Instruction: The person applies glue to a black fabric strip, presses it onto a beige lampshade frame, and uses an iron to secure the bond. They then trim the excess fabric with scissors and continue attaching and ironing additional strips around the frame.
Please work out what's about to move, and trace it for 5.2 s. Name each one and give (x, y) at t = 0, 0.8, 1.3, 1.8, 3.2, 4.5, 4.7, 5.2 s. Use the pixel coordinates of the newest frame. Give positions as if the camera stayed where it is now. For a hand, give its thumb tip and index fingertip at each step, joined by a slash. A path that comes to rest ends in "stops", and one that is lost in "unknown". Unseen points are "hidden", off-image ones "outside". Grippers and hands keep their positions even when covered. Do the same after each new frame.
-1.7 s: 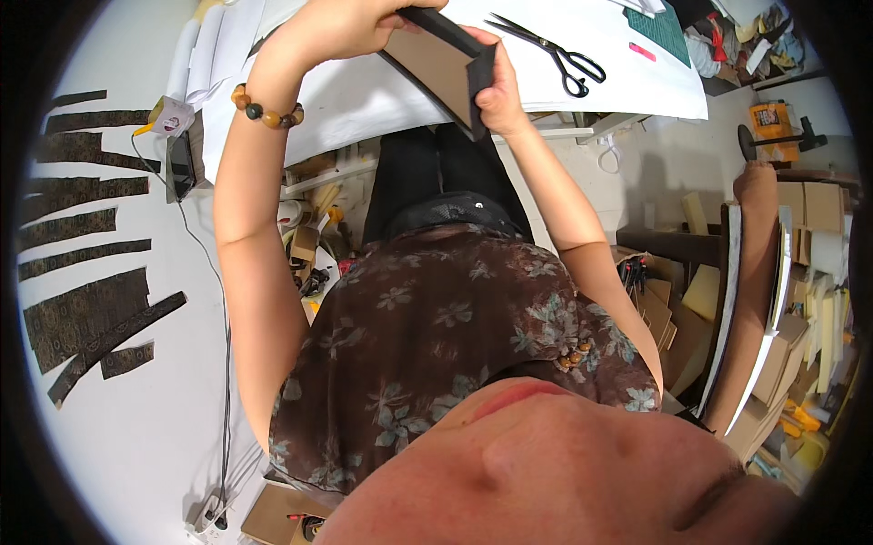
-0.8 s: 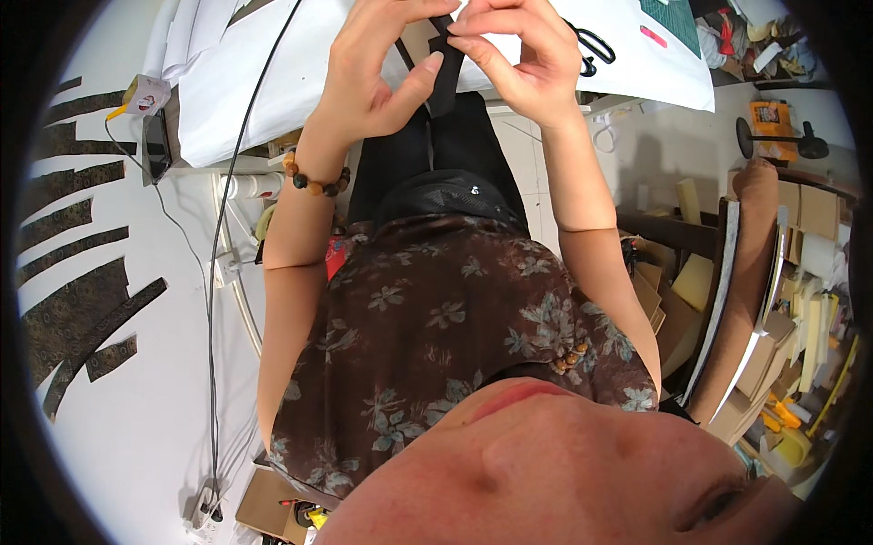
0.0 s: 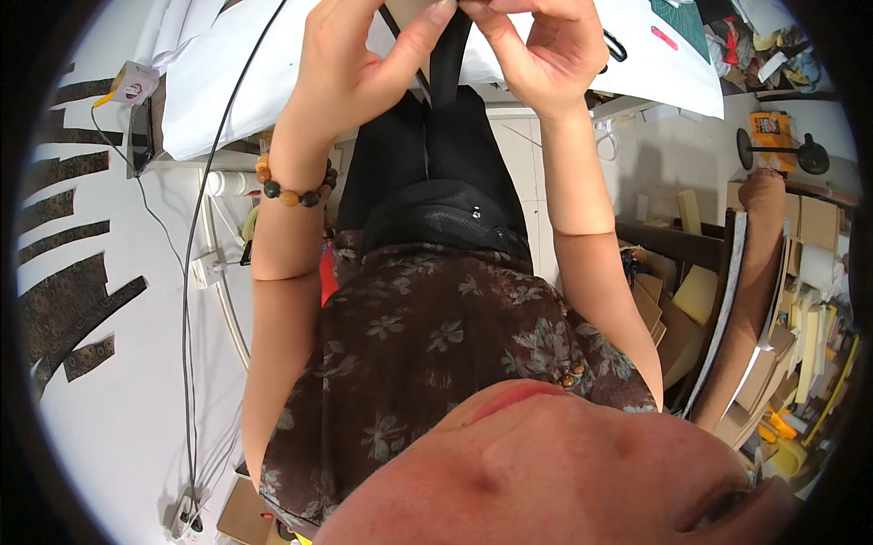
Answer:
beige lampshade panel with black fabric edging: (439, 52) (440, 69) (437, 66) (440, 61) (439, 57) (445, 40) (448, 36) (438, 36)
left hand: (427, 7)/outside outside outside outside outside outside outside outside
right hand: (475, 15)/(491, 11) outside outside outside outside outside outside outside

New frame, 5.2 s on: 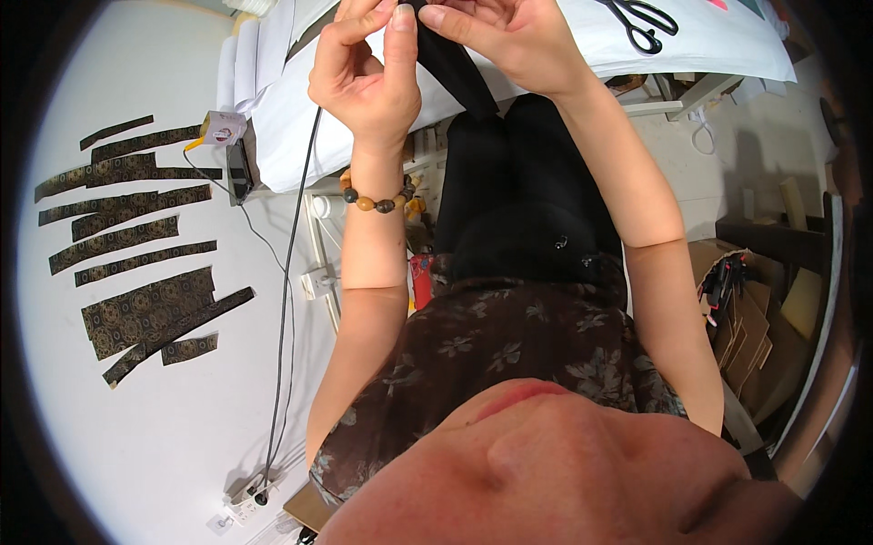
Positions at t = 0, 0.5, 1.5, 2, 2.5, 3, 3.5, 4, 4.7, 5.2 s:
beige lampshade panel with black fabric edging: (450, 64) (448, 61) (277, 25) outside outside outside outside stops
right hand: (424, 14)/outside (429, 17)/outside outside outside outside unknown

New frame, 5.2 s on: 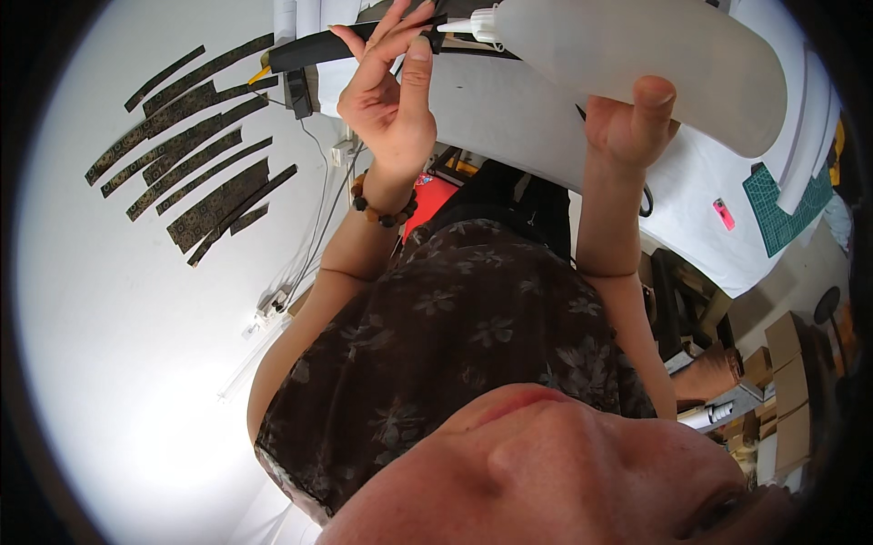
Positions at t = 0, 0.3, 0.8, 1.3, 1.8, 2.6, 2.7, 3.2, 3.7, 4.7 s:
beige lampshade panel with black fabric edging: (393, 38) (391, 39) (392, 38) (389, 39) (360, 48) (370, 43) (367, 43) (371, 42) stops
translucent glue squeeze bottle: (634, 64) (635, 58) (635, 50) (639, 38) (584, 42) (574, 38) (582, 36) (586, 41) (583, 56) (589, 61)
left hand: (418, 47)/(431, 29) (418, 46)/(431, 28) (420, 43)/(431, 23) (415, 55)/(424, 19) (443, 77)/(451, 68) (440, 84)/(449, 84) (430, 80)/(436, 80) (444, 72)/(438, 65) (430, 60)/(421, 55) (422, 53)/(413, 54)
right hand: (647, 84)/(691, 5) (651, 81)/outside (658, 73)/outside (702, 59)/(660, 3) (639, 46)/(586, 12) (621, 39)/(581, 6) (628, 40)/(588, 5) (641, 56)/(599, 19) (638, 85)/(600, 34) (635, 94)/(607, 38)

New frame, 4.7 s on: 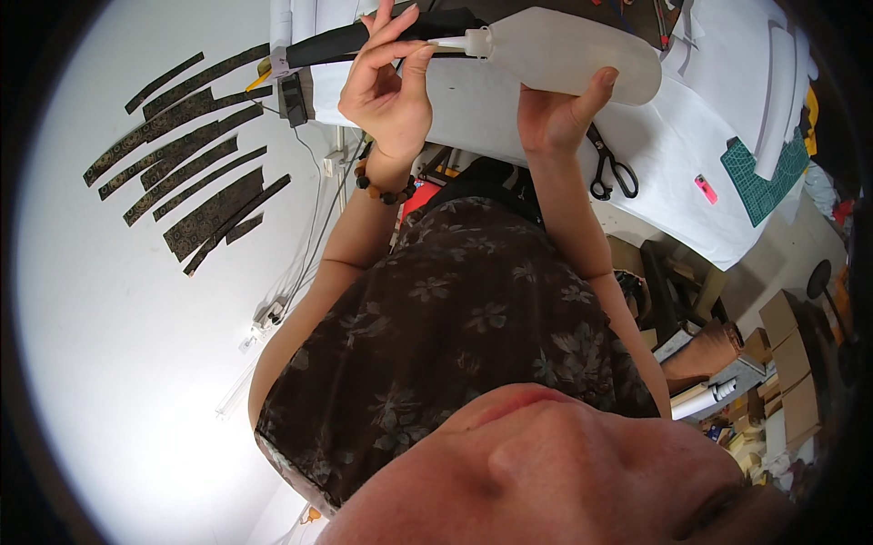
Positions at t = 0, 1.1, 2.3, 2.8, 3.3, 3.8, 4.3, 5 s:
beige lampshade panel with black fabric edging: (385, 35) (423, 37) (413, 38) (411, 37) (411, 38) (422, 37) (428, 35) (424, 26)
translucent glue squeeze bottle: (567, 54) (649, 55) (543, 27) (569, 26) (596, 38) (625, 26) hidden hidden
left hand: (425, 43)/(419, 42) (439, 38)/(438, 30) (425, 40)/(432, 29) (425, 41)/(432, 30) (423, 39)/(433, 24) (435, 38)/(444, 28) (433, 44)/(442, 30) (428, 40)/(435, 24)
right hand: (609, 73)/(581, 30) (698, 79)/(680, 26) outside outside (620, 52)/outside (699, 23)/outside outside (604, 6)/(613, 6)

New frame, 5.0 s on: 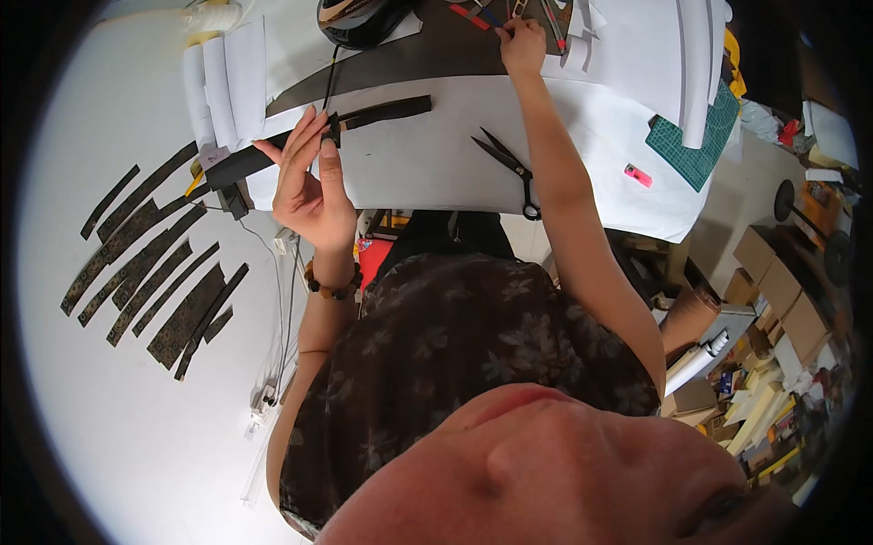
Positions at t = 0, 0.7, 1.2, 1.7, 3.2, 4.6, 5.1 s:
beige lampshade panel with black fabric edging: (321, 131) (317, 138) (318, 139) (319, 137) (320, 136) (297, 153) (306, 139)
small blue paintbrush: (494, 27) (479, 51) (378, 85) (373, 79) (363, 80) (393, 109) (410, 96)
left hand: (328, 143)/(330, 125) (329, 145)/(331, 130) (329, 144)/(327, 129) (325, 146)/(327, 129) (325, 144)/(326, 129) (368, 162)/(318, 128) (300, 154)/(294, 115)
right hand: (498, 25)/(507, 23) (542, 29)/(513, 24) (405, 53)/(400, 55) (395, 42)/(390, 54) (386, 38)/(383, 49) (346, 118)/(363, 100) (358, 124)/(390, 92)

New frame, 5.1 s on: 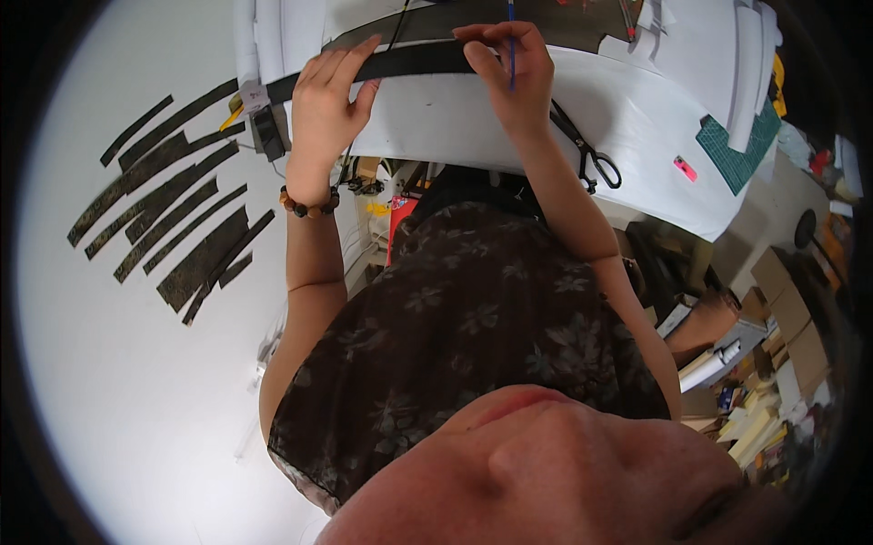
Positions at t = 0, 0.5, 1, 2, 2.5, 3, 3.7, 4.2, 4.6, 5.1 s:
beige lampshade panel with black fabric edging: (393, 63) (434, 80) (436, 66) (418, 56) (408, 58) (384, 50) (384, 58) (382, 58) (357, 59) (401, 52)
small blue paintbrush: (511, 41) (528, 77) (519, 71) hidden hidden outside (542, 6) (538, 5) outside outside
black and copper clothes iron: hidden outside outside outside outside outside (460, 7) (458, 5) outside (389, 9)
left hand: (378, 80)/(383, 37) (399, 104)/(422, 40) (423, 90)/(427, 30) (451, 51)/(418, 47) (417, 21)/(414, 21) outside outside outside (307, 13)/outside (373, 74)/(360, 58)
right hand: (455, 56)/(489, 34) (460, 65)/(513, 57) (465, 48)/(505, 55) outside outside (461, 18)/outside (455, 38)/outside (447, 33)/outside (436, 22)/outside (402, 26)/outside

